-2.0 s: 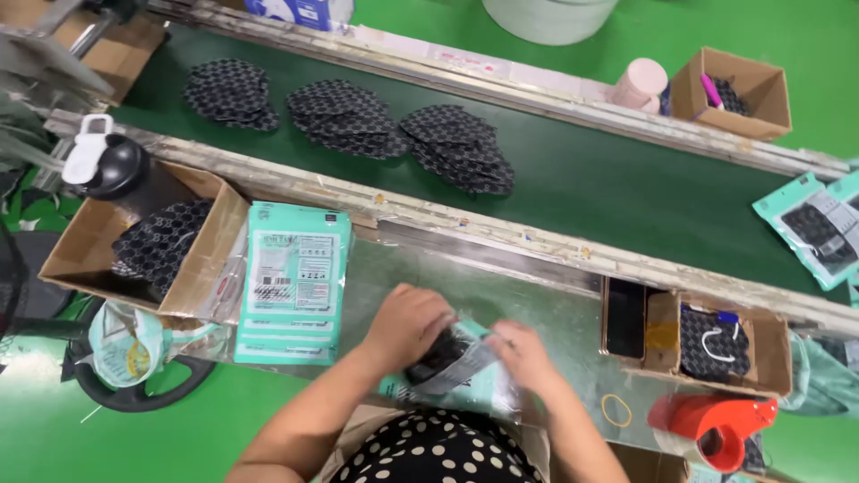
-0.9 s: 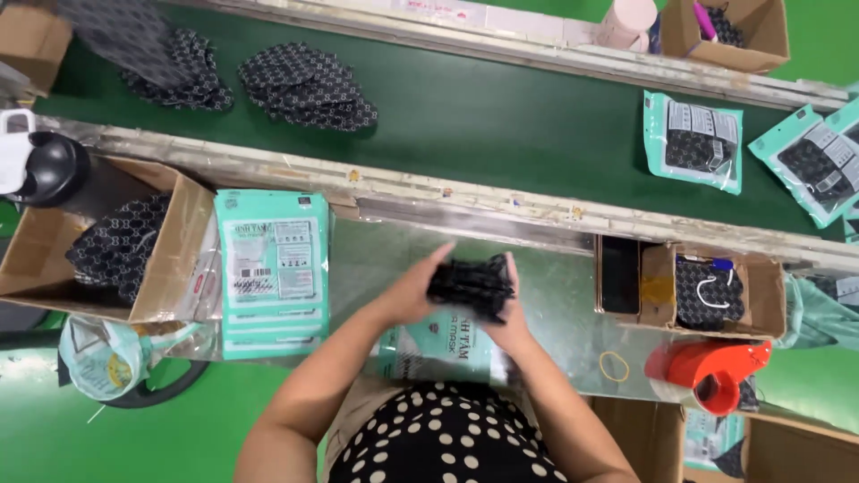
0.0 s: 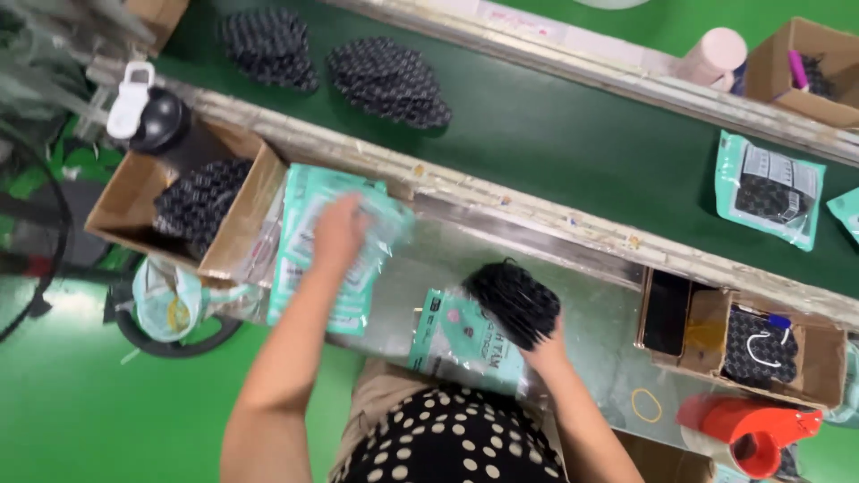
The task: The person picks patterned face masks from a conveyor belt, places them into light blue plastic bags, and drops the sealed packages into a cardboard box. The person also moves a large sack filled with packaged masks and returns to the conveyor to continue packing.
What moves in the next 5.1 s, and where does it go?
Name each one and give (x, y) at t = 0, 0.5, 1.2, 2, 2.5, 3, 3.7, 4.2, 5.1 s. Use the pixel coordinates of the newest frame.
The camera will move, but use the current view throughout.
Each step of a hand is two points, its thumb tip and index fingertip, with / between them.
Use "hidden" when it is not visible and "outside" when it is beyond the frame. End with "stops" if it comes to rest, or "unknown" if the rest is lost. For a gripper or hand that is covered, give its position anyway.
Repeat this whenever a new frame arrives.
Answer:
light blue plastic mask bag: (352, 235) (488, 253) (470, 301) (499, 308) (648, 235) (746, 180) stops
light blue plastic mask bag: (319, 275) (319, 275) (319, 275) (319, 275) (319, 275) (319, 275) (319, 275) (319, 275) (379, 258)
stack of black patterned masks: (514, 302) (527, 286) (482, 303) (487, 315) (647, 233) (754, 186) stops
stack of black patterned masks: (388, 82) (388, 82) (388, 82) (388, 82) (388, 82) (561, 251) (495, 302) (500, 298) (479, 293)
left hand: (371, 217)/(361, 199) (470, 300)/(491, 294) (484, 273)/(478, 275) (488, 293)/(485, 285) (504, 181)/(505, 147) (521, 257)/(547, 250) (469, 325)/(481, 274) (390, 252)/(393, 241) (407, 267)/(409, 256)
right hand: (509, 318)/(515, 306) (486, 310)/(486, 296) (485, 325)/(480, 309) (501, 304)/(498, 299) (613, 296)/(604, 284) (559, 315)/(609, 288) (482, 333)/(528, 283) (492, 320)/(491, 308) (476, 319)/(480, 306)

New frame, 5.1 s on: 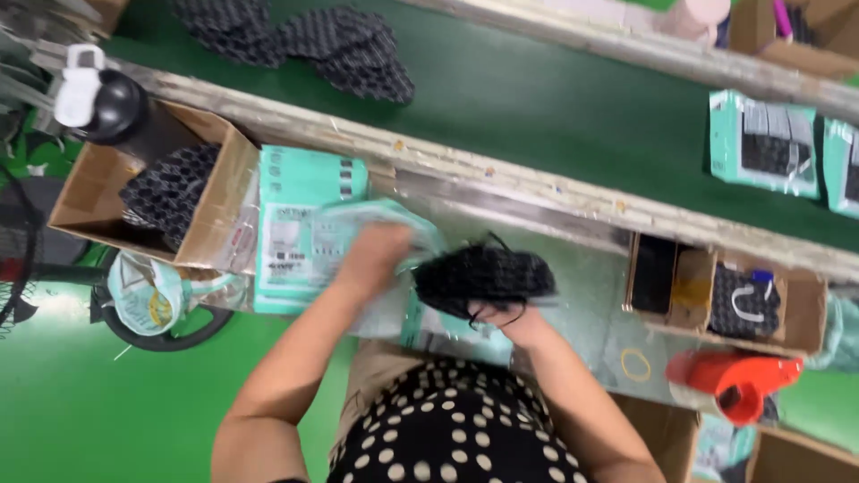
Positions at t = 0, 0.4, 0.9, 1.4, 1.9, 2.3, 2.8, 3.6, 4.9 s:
light blue plastic mask bag: (376, 248) (423, 253) (455, 320) (475, 326) (468, 329) (566, 204) (767, 89) stops
light blue plastic mask bag: (303, 221) (303, 221) (303, 221) (303, 221) (303, 221) (303, 221) (303, 221) (303, 221) (395, 223)
stack of black patterned masks: (483, 278) (508, 264) (461, 326) (478, 329) (468, 334) (563, 206) (765, 95) stops
stack of black patterned masks: (349, 52) (349, 52) (349, 52) (349, 52) (349, 52) (349, 52) (489, 65) (479, 266) (488, 250)
left hand: (403, 254)/(405, 243) (454, 290)/(463, 273) (471, 279)/(469, 278) (474, 296)/(470, 288) (463, 299)/(457, 289) (419, 178)/(402, 148) (502, 109)/(516, 92) (456, 276)/(453, 206) (418, 276)/(432, 268)
right hand: (477, 302)/(479, 288) (473, 292)/(470, 288) (459, 325)/(454, 315) (475, 300)/(473, 291) (478, 305)/(482, 302) (557, 260)/(548, 255) (521, 278)/(528, 265) (475, 291)/(536, 249) (467, 263)/(472, 256)

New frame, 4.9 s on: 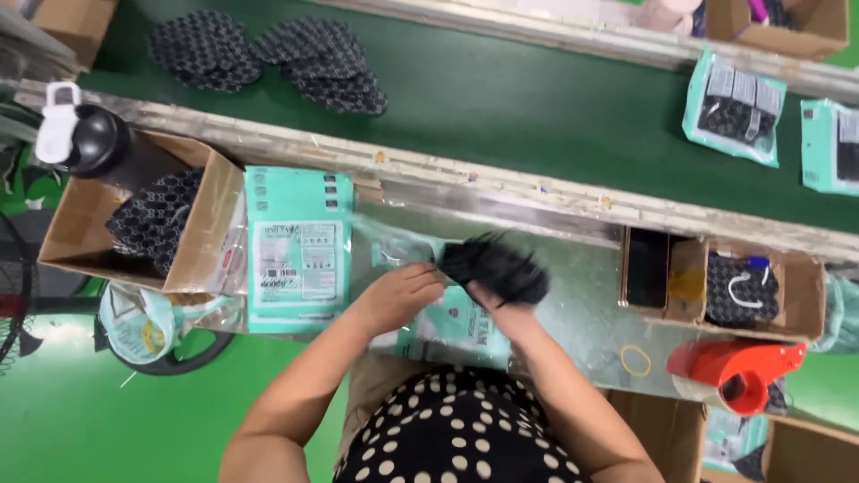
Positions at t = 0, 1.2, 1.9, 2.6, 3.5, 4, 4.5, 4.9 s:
light blue plastic mask bag: (399, 260) (435, 319) (442, 311) (775, 137) stops
light blue plastic mask bag: (298, 246) (298, 246) (298, 246) (298, 246) (298, 246) (298, 246) (296, 234) (361, 248)
stack of black patterned masks: (495, 270) (429, 324) (439, 314) (778, 141) stops
stack of black patterned masks: (325, 63) (325, 63) (325, 63) (368, 43) (475, 262) (492, 280) (483, 269) (483, 275)
left hand: (426, 296)/(440, 288) (451, 294)/(449, 285) (440, 284)/(439, 280) (412, 105)/(372, 19) (459, 315)/(447, 234) (355, 229)/(359, 216) (316, 212)/(300, 201) (393, 255)/(389, 241)
right hand: (476, 279)/(480, 271) (471, 298)/(477, 275) (461, 297)/(463, 292) (501, 289)/(504, 282) (462, 296)/(506, 237) (484, 294)/(477, 275) (489, 289)/(490, 263) (472, 293)/(484, 250)

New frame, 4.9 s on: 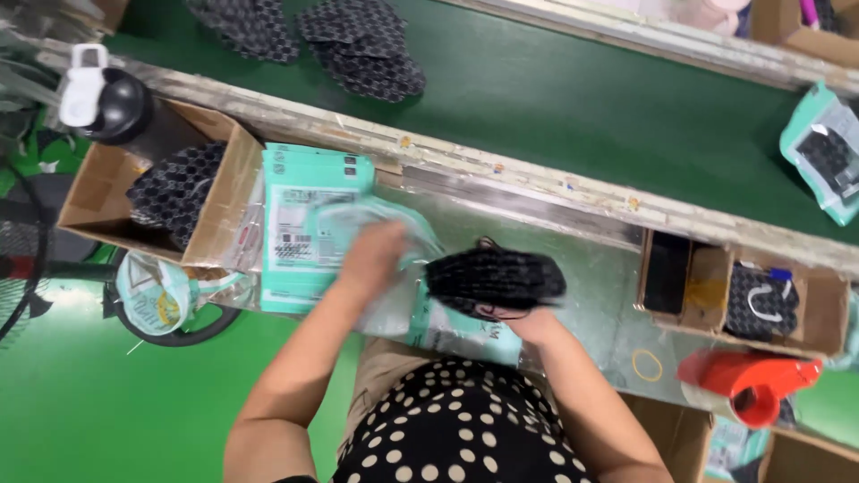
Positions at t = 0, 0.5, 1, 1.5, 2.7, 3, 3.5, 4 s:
light blue plastic mask bag: (376, 248) (420, 268) (442, 311) (495, 330) (718, 164) (761, 132) hidden hidden
stack of black patterned masks: (494, 280) (498, 273) (449, 317) (473, 332) (713, 170) (763, 136) hidden hidden
light blue printed bags in clear wrap: (466, 329) (466, 329) (466, 329) (466, 329) (416, 295) (433, 311) (516, 367) (493, 363)
yellow rubber band: (647, 365) (647, 365) (647, 365) (647, 365) (598, 325) hidden hidden hidden
left hand: (403, 255)/(400, 241) (444, 262)/(427, 222) (461, 291)/(471, 283) (468, 302)/(470, 293) (423, 299)/(424, 276) (464, 332)/(469, 292) (436, 347)/(443, 340) (199, 327)/(186, 320)
right hand: (480, 297)/(494, 254) (468, 295)/(468, 279) (449, 332)/(447, 318) (462, 308)/(464, 300) (582, 326)/(586, 329) (528, 327)/(531, 329) (519, 368)/(519, 358) (538, 331)/(539, 325)

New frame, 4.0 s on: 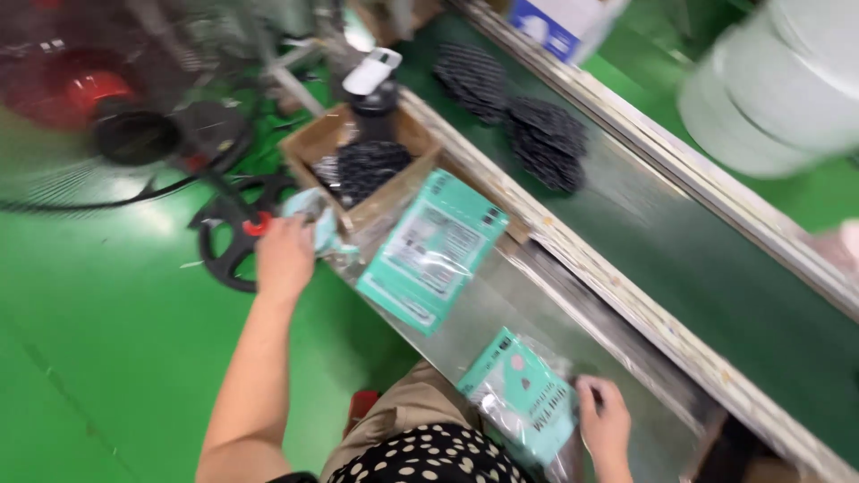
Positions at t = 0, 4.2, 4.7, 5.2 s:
light blue printed bags in clear wrap: (521, 396) (538, 361) stops
right hand: (583, 386)/(584, 382) (581, 366)/(585, 363) (580, 364)/(585, 361) (587, 358)/(592, 355)

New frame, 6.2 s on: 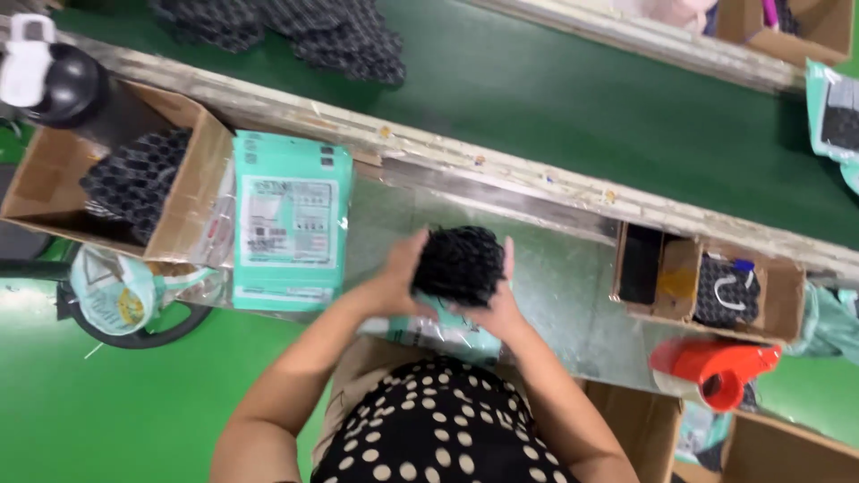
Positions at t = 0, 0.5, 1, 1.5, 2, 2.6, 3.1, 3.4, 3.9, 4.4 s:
light blue plastic mask bag: (291, 208) (291, 208) (291, 208) (291, 208) (291, 208) (291, 214) (370, 267) (399, 292) (389, 278) (397, 313)
stack of black patterned masks: (459, 266) (478, 285) (470, 276) (466, 291) (471, 280) (471, 277) (443, 272) (407, 279) (380, 298) (381, 319)
left hand: (437, 320)/(431, 234) (340, 224)/(343, 213) (297, 192)/(281, 177) (298, 189)/(282, 179) (297, 183)/(279, 169) (309, 185)/(294, 181) (402, 294)/(411, 286) (396, 261)/(397, 258) (356, 258)/(352, 253) (381, 283)/(382, 269)
right hand: (451, 299)/(477, 250) (458, 303)/(451, 281) (463, 301)/(462, 280) (462, 292)/(468, 269) (463, 292)/(477, 268) (464, 294)/(473, 272) (432, 285)/(430, 267) (403, 309)/(404, 290) (399, 309)/(393, 288) (403, 300)/(404, 282)

